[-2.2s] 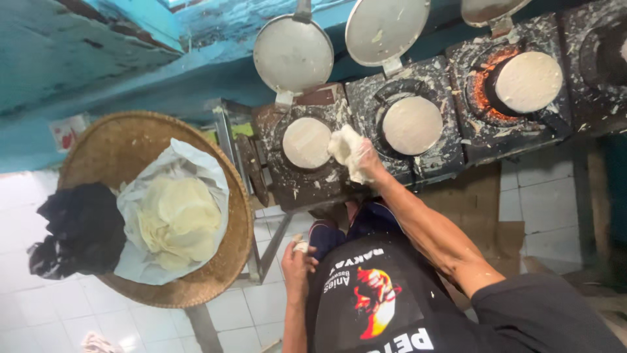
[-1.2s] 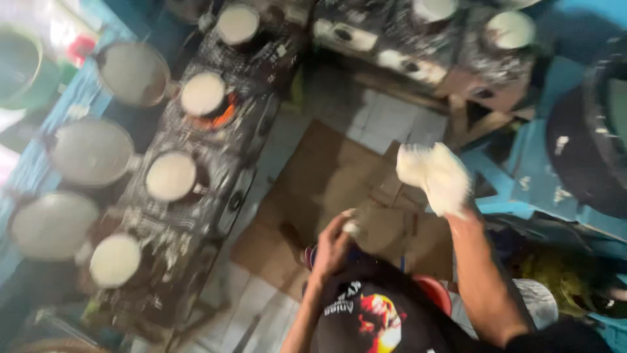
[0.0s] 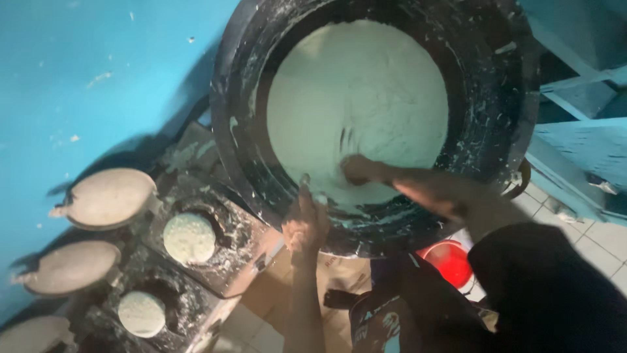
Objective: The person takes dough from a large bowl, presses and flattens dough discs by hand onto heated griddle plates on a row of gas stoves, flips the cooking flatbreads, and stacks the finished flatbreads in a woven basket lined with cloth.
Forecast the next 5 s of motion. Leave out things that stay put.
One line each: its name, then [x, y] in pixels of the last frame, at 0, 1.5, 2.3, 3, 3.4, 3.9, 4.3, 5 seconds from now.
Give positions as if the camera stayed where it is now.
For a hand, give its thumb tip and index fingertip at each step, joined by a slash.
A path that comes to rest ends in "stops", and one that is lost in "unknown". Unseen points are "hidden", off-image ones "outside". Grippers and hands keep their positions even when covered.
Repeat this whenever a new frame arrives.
large lump of sticky white dough: [351, 162] [472, 74] [383, 137] [380, 189] [351, 193] [347, 186] [340, 197] [229, 209]
thin round flatbread: [189, 238] [189, 238] [189, 238] [189, 238] [189, 238] [189, 238] [195, 238] [144, 314]
left hand: [316, 201]/[304, 178] [320, 215]/[322, 200] [154, 232]/[151, 235] [180, 230]/[166, 233] [223, 255]/[202, 240] [167, 241]/[148, 239] [204, 233]/[195, 231] [134, 322]/[122, 325]
right hand: [342, 167]/[342, 165] [518, 37]/[486, 41] [405, 119]/[381, 127] [403, 175]/[380, 177] [373, 180]/[337, 171] [367, 163]/[329, 158] [334, 182]/[316, 173] [213, 208]/[213, 197]

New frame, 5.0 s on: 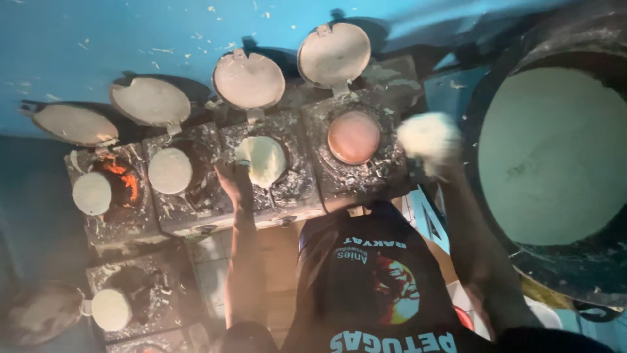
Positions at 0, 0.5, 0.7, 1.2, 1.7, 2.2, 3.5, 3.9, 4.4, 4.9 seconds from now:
large lump of sticky white dough: [428, 137] [360, 138] [359, 129] [351, 134] [353, 126] [399, 117] [263, 156] [278, 150] [276, 141] [264, 153]
thin round flatbread: [261, 160] [260, 160] [260, 160] [260, 160] [257, 160] [256, 154] [161, 158] [177, 167] [169, 169] [169, 169]
thin round flatbread: [264, 162] [264, 162] [264, 162] [264, 162] [257, 162] [255, 155] [161, 158] [177, 167] [169, 169] [169, 169]
left hand: [240, 160]/[228, 154] [263, 170]/[244, 163] [292, 180]/[270, 162] [292, 161]/[270, 145] [285, 150]/[258, 145] [282, 159]/[259, 149] [169, 166]/[171, 157] [184, 192]/[184, 181] [175, 204]/[167, 184] [188, 193]/[181, 182]
right hand: [425, 125]/[415, 119] [353, 145]/[360, 132] [344, 141]/[352, 126] [336, 143]/[337, 126] [347, 128]/[338, 115] [398, 93]/[378, 90] [253, 161]/[253, 143] [264, 160]/[272, 144] [264, 159]/[275, 146] [248, 157]/[260, 145]

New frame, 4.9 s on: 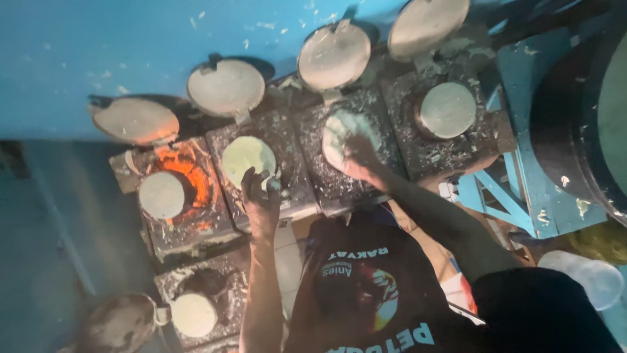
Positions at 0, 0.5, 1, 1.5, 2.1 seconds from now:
large lump of sticky white dough: [348, 135] [381, 122] [410, 132] [292, 145] [263, 136]
thin round flatbread: [249, 162] [249, 162] [249, 162] [150, 210] [194, 312]
thin round flatbread: [249, 162] [249, 162] [249, 162] [150, 210] [194, 312]
thin round flatbread: hidden hidden hidden [152, 210] [198, 310]
left hand: [270, 184]/[262, 174] [274, 175]/[257, 162] [269, 182]/[251, 166] [152, 239]/[137, 227] [220, 320]/[209, 314]
right hand: [332, 141]/[341, 128] [381, 105]/[372, 112] [418, 103]/[405, 117] [273, 135]/[269, 144] [264, 151]/[264, 138]

